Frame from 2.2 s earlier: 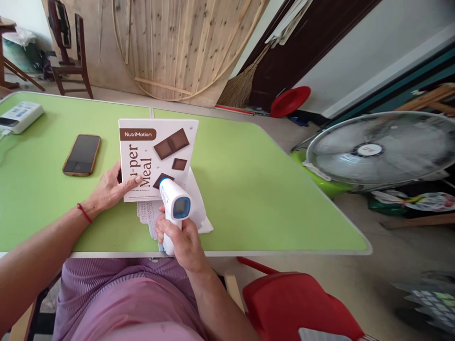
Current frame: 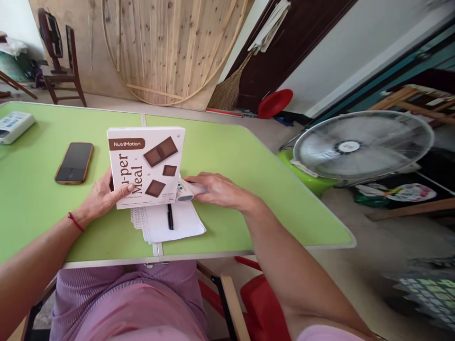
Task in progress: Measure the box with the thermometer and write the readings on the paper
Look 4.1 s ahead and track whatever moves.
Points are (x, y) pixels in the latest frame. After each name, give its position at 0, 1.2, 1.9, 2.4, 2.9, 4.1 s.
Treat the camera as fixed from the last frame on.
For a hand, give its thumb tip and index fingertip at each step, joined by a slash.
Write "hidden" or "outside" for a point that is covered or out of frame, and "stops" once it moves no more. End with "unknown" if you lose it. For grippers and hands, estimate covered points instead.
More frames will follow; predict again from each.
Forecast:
white NutriMotion meal box: (146, 167) (145, 155) stops
black pen: (170, 217) (181, 217) (184, 194) (185, 192) (187, 203) (184, 206)
left hand: (136, 184)/(130, 175) (134, 192)/(108, 173) (180, 280)/(198, 235) (192, 272)/(214, 257) (185, 266)/(176, 247) (158, 249)/(173, 234)
right hand: (197, 197)/(181, 184) (177, 202)/(175, 208) (161, 202)/(159, 200) (160, 201)/(163, 198) (158, 206)/(160, 205) (156, 205)/(159, 209)

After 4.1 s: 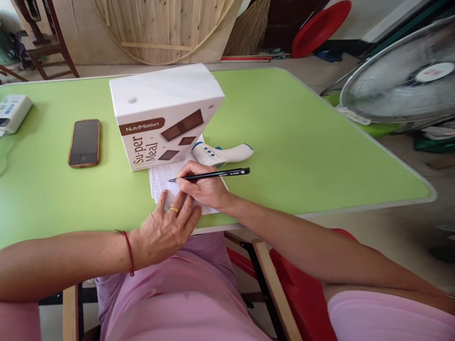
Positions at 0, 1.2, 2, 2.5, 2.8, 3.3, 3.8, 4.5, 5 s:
white NutriMotion meal box: (164, 117) (164, 117) (164, 117) (164, 117) (164, 117) (164, 117) (164, 117) (164, 117) (150, 119)
black pen: (210, 175) (215, 172) (218, 171) (216, 172) (219, 171) (215, 172) (219, 169) (213, 176) (211, 171)
left hand: (185, 223)/(198, 207) (185, 223)/(198, 207) (186, 223)/(198, 207) (185, 223)/(198, 207) (186, 223)/(198, 207) (184, 223)/(198, 207) (186, 223)/(197, 206) (206, 252)/(193, 206) (154, 153)/(126, 122)
right hand: (177, 179)/(180, 183) (180, 178)/(183, 181) (181, 176)/(186, 180) (182, 178)/(185, 181) (183, 177)/(187, 181) (180, 177)/(185, 181) (183, 175)/(186, 178) (208, 158)/(190, 155) (199, 177)/(200, 175)

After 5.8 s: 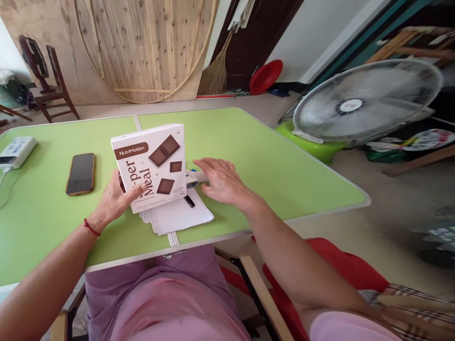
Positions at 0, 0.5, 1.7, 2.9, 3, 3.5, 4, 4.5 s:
white NutriMotion meal box: (150, 168) (154, 169) (153, 166) (154, 165) (154, 165) (150, 159) (144, 152) (144, 152)
white and blue infrared thermometer: (195, 177) (225, 193) (178, 211) (202, 182) stops
black pen: (189, 201) (189, 201) (189, 201) (189, 201) (189, 201) (179, 187) (179, 181) (181, 196)
left hand: (146, 183)/(134, 173) (149, 189)/(140, 173) (148, 186)/(140, 177) (151, 192)/(143, 176) (152, 192)/(144, 175) unknown
right hand: (203, 182)/(193, 165) (202, 210)/(199, 204) (165, 220)/(163, 218) (208, 188)/(191, 175) (208, 189)/(191, 176) (189, 192)/(183, 194) (188, 193)/(187, 190) (198, 199)/(183, 197)

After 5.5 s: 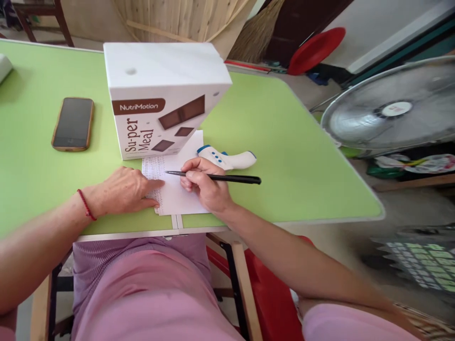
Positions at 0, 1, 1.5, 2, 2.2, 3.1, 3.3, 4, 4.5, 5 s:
black pen: (214, 177) (205, 181) (206, 179) (206, 180) (206, 180) (208, 179) (211, 178) (208, 179) stops
right hand: (186, 172)/(185, 172) (174, 178)/(176, 181) (175, 177)/(176, 181) (175, 178)/(176, 182) (176, 177)/(178, 181) (177, 176)/(179, 180) (180, 175)/(182, 178) (178, 177)/(181, 180) stops

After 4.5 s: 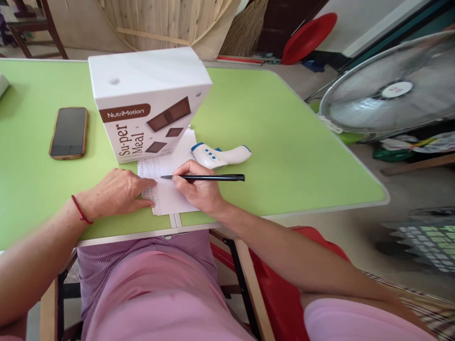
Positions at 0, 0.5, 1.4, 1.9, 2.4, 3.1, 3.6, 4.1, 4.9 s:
white NutriMotion meal box: (148, 104) (148, 104) (147, 107) (153, 118) (156, 129) stops
white and blue infrared thermometer: (218, 155) (218, 155) (218, 155) (218, 155) (218, 155) (210, 196) (184, 185) stops
black pen: (203, 177) (203, 177) (186, 184) (191, 183) (171, 188) stops
left hand: (149, 202)/(147, 191) (149, 202)/(147, 191) (138, 152)/(111, 114) (147, 156)/(123, 140) (149, 164)/(138, 136) stops
right hand: (173, 176)/(176, 180) (173, 177)/(176, 180) (196, 175)/(178, 163) (185, 184)/(181, 178) (225, 166)/(211, 145) (190, 218)/(178, 201) (166, 198)/(162, 188) (165, 197)/(162, 192) (163, 199)/(161, 196)

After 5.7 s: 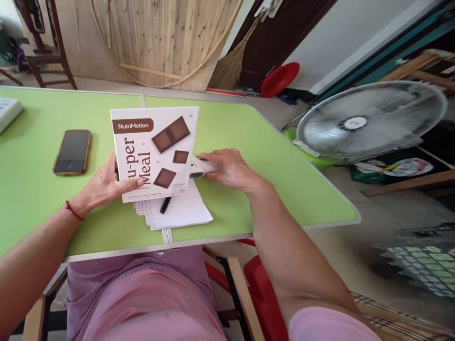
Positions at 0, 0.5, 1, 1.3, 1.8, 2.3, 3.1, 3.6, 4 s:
white NutriMotion meal box: (155, 154) (154, 154) (143, 134) (149, 132) stops
black pen: (166, 205) (166, 205) (172, 205) (194, 205) (220, 177) (195, 190) stops
right hand: (200, 171)/(193, 161) (196, 177)/(185, 174) (185, 188)/(177, 192) (193, 187)/(186, 191) (176, 180)/(171, 177) (165, 194)/(168, 195) stops

